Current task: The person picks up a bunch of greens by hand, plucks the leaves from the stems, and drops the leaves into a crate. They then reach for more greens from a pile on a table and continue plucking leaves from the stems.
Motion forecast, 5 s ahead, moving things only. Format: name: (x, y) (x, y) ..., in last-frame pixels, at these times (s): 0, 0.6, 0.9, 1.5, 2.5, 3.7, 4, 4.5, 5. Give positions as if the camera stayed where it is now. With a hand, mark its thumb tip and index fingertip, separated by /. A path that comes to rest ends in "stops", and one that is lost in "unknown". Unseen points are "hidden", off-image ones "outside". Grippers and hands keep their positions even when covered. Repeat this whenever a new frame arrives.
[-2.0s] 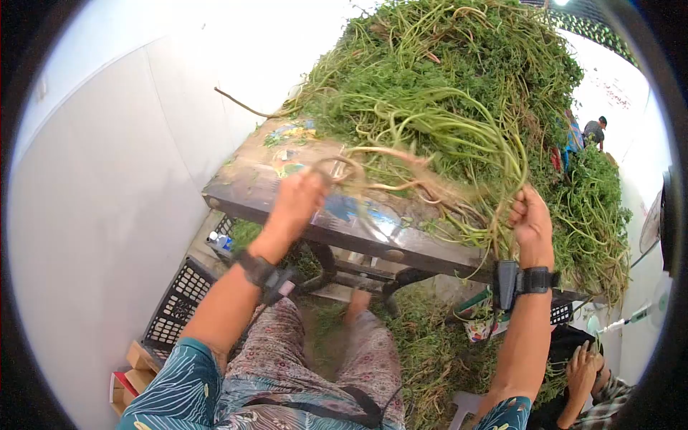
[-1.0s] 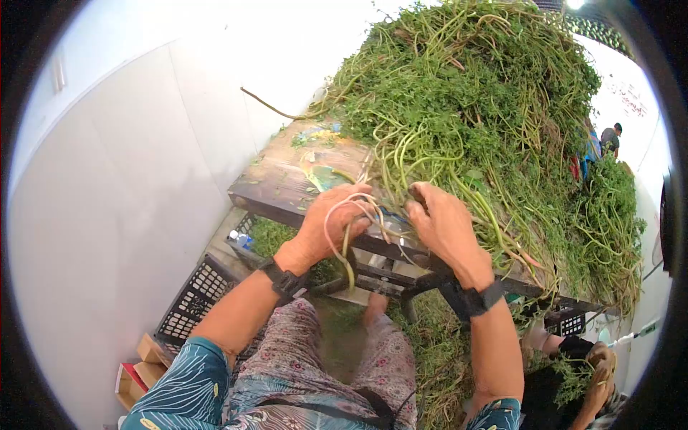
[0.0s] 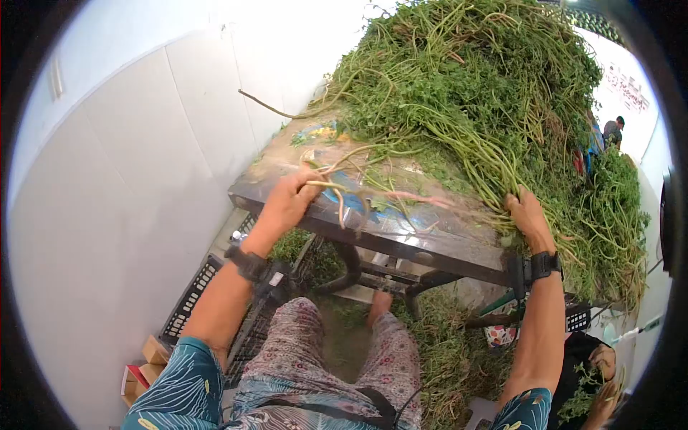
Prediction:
bunch of leafy greens: (355, 157) (374, 181) (374, 185) (364, 185) (357, 187) (365, 180) (345, 194) (337, 211) (346, 235)
bundle of long green stems: (482, 161) (481, 169) (486, 175) (486, 175) (482, 177) (473, 180) (456, 183) stops
pink stem piece: (419, 199) (423, 246) (425, 266) (414, 232) (506, 244) (474, 239) (476, 237) (435, 304) (435, 304)
left hand: (317, 189)/(321, 186) (363, 283)/(368, 269) (353, 293)/(354, 284) (378, 279)/(378, 271) (314, 318)/(325, 296) (341, 214)/(353, 201) (308, 227)/(317, 227) (317, 231)/(325, 228) (325, 267)/(334, 263)
right hand: (510, 197)/(515, 189) (504, 202)/(510, 198) (505, 205)/(515, 193) (451, 253)/(446, 210) (510, 202)/(516, 206) (479, 211)/(484, 193) (483, 206)/(485, 195) (493, 204)/(495, 192) (477, 210)/(485, 182)

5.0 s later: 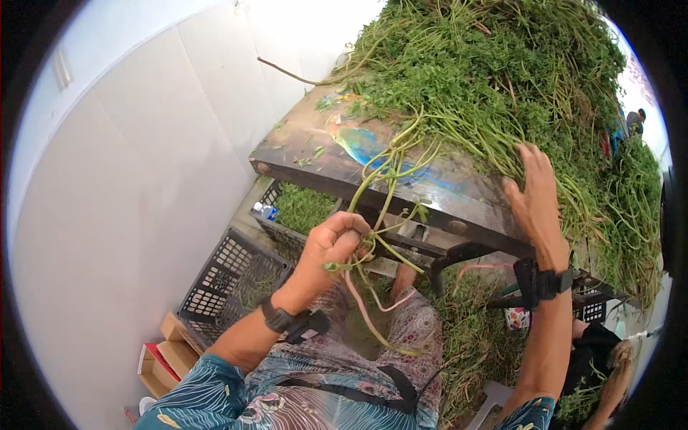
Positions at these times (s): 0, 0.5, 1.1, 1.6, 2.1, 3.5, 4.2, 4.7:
bunch of leafy greens: (378, 199) (391, 162) (396, 152) (385, 157) (326, 208) (395, 222) (411, 247) (412, 244)
left hand: (356, 234)/(365, 230) (370, 194)/(379, 151) (363, 195)/(378, 160) (342, 191)/(363, 163) (259, 243)/(271, 221) (354, 262)/(364, 251) (354, 264)/(365, 262) (365, 281)/(375, 277)
right hand: (513, 180)/(522, 152) (497, 176)/(506, 141) (448, 162)/(442, 144) (476, 150)/(475, 140) (476, 151)/(477, 135) (407, 225)/(402, 215) (422, 240)/(411, 233) (414, 246)/(402, 237)

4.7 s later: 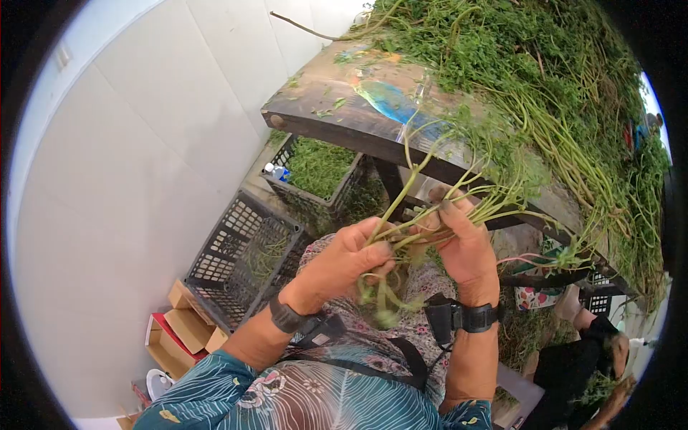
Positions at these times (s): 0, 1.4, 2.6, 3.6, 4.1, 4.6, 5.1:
bunch of leafy greens: (446, 204) (457, 202) (501, 208) (497, 187) (512, 202) (340, 193) (459, 179)
left hand: (392, 243)/(401, 240) (401, 266)/(408, 269) (394, 274)/(399, 277) (389, 252)/(394, 237) (398, 248)/(403, 240) (406, 252)/(405, 243) (396, 308)/(408, 301)
right hand: (446, 207)/(432, 197) (447, 204)/(436, 203) (530, 179)/(521, 179) (500, 171)/(495, 193) (530, 180)/(521, 197) (350, 215)/(354, 202) (449, 181)/(441, 191)

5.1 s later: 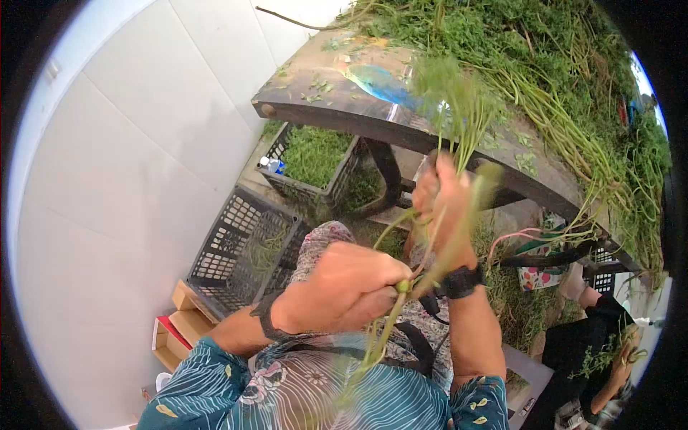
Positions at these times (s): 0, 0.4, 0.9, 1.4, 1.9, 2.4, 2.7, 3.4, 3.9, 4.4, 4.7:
bunch of leafy greens: (451, 150) (457, 161) (448, 173) (437, 169) (386, 175) (420, 174) (354, 202) (418, 179) (404, 189) (422, 200) (407, 207)
left hand: (396, 282)/(407, 274) (380, 194)/(388, 202) (398, 226)/(402, 217) (397, 236)/(398, 235) (365, 210)/(373, 212) (360, 207)/(364, 211) (368, 236)/(370, 215) (392, 284)/(405, 279) (370, 244)/(373, 249) (350, 220)/(360, 229) (346, 222)/(351, 227)
right hand: (443, 156)/(435, 167) (443, 183)/(442, 181) (423, 197)/(420, 201) (419, 193)/(416, 188) (371, 206)/(374, 196) (392, 211)/(396, 198) (363, 237)/(360, 214) (410, 207)/(409, 207) (398, 222)/(396, 220) (421, 213)/(421, 212) (407, 223)/(413, 228)

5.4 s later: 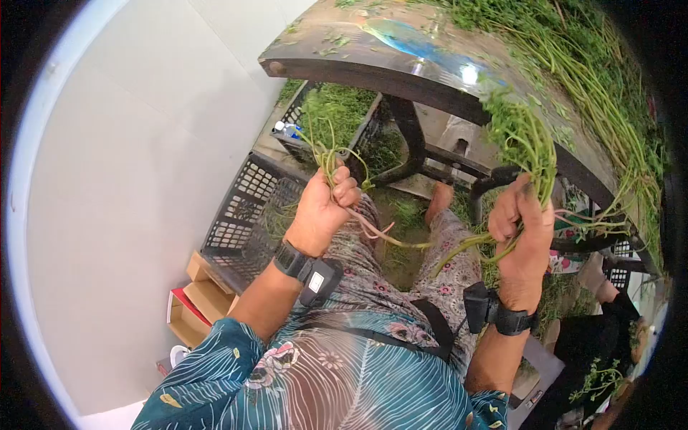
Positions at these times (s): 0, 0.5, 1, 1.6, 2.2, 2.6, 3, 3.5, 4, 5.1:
bunch of leafy greens: (532, 167) (469, 169) (377, 216) (435, 201) (392, 207) (456, 188) (416, 186) (403, 186) (444, 195) (391, 196)
left hand: (329, 159)/(335, 164) (435, 216)/(446, 217) (324, 207)/(333, 212) (335, 221)/(339, 226) (370, 251)/(365, 269) (293, 212)/(299, 222) (354, 230)/(363, 219) (405, 257)/(418, 250) (415, 263)/(424, 260) (406, 239)/(410, 233)
right hand: (525, 182)/(519, 189) (480, 224)/(472, 196) (402, 248)/(403, 241) (437, 226)/(434, 232) (391, 233)/(390, 234) (452, 201)/(454, 210) (419, 205)/(418, 209) (407, 202)/(399, 205) (426, 217)/(412, 222) (540, 234)/(537, 233)

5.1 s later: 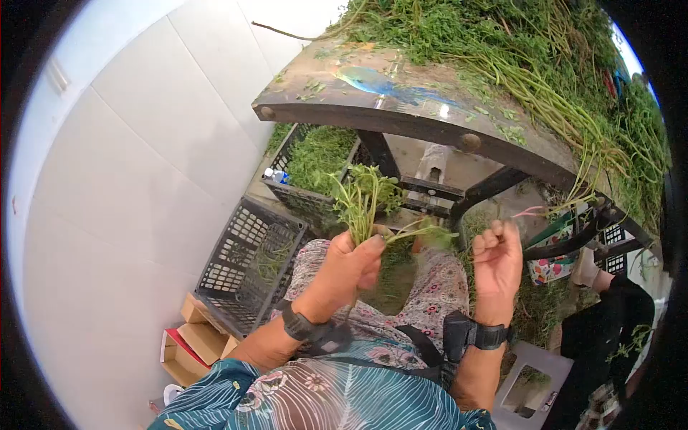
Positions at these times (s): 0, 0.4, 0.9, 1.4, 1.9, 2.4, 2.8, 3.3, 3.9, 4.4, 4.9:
bunch of leafy greens: (363, 206) (358, 205) (366, 216) (372, 213) (337, 208) (350, 212) (362, 213) (361, 213) (362, 213) (348, 212) (359, 214)
left hand: (379, 241)/(383, 237) (383, 246)/(387, 238) (386, 259)/(388, 252) (389, 253)/(391, 244) (362, 234)/(366, 231) (374, 247)/(380, 245) (380, 257)/(384, 256) (379, 253)/(384, 254) (378, 254)/(381, 256) (371, 251)/(374, 251) (373, 253)/(374, 256)
right hand: (505, 222)/(503, 223) (484, 228)/(481, 220) (433, 244)/(432, 228) (428, 230)/(426, 226) (474, 220)/(473, 219) (438, 237)/(442, 220) (431, 252)/(430, 241) (437, 252)/(433, 250) (430, 248)/(428, 237) (475, 223)/(469, 220) (412, 263)/(407, 254)

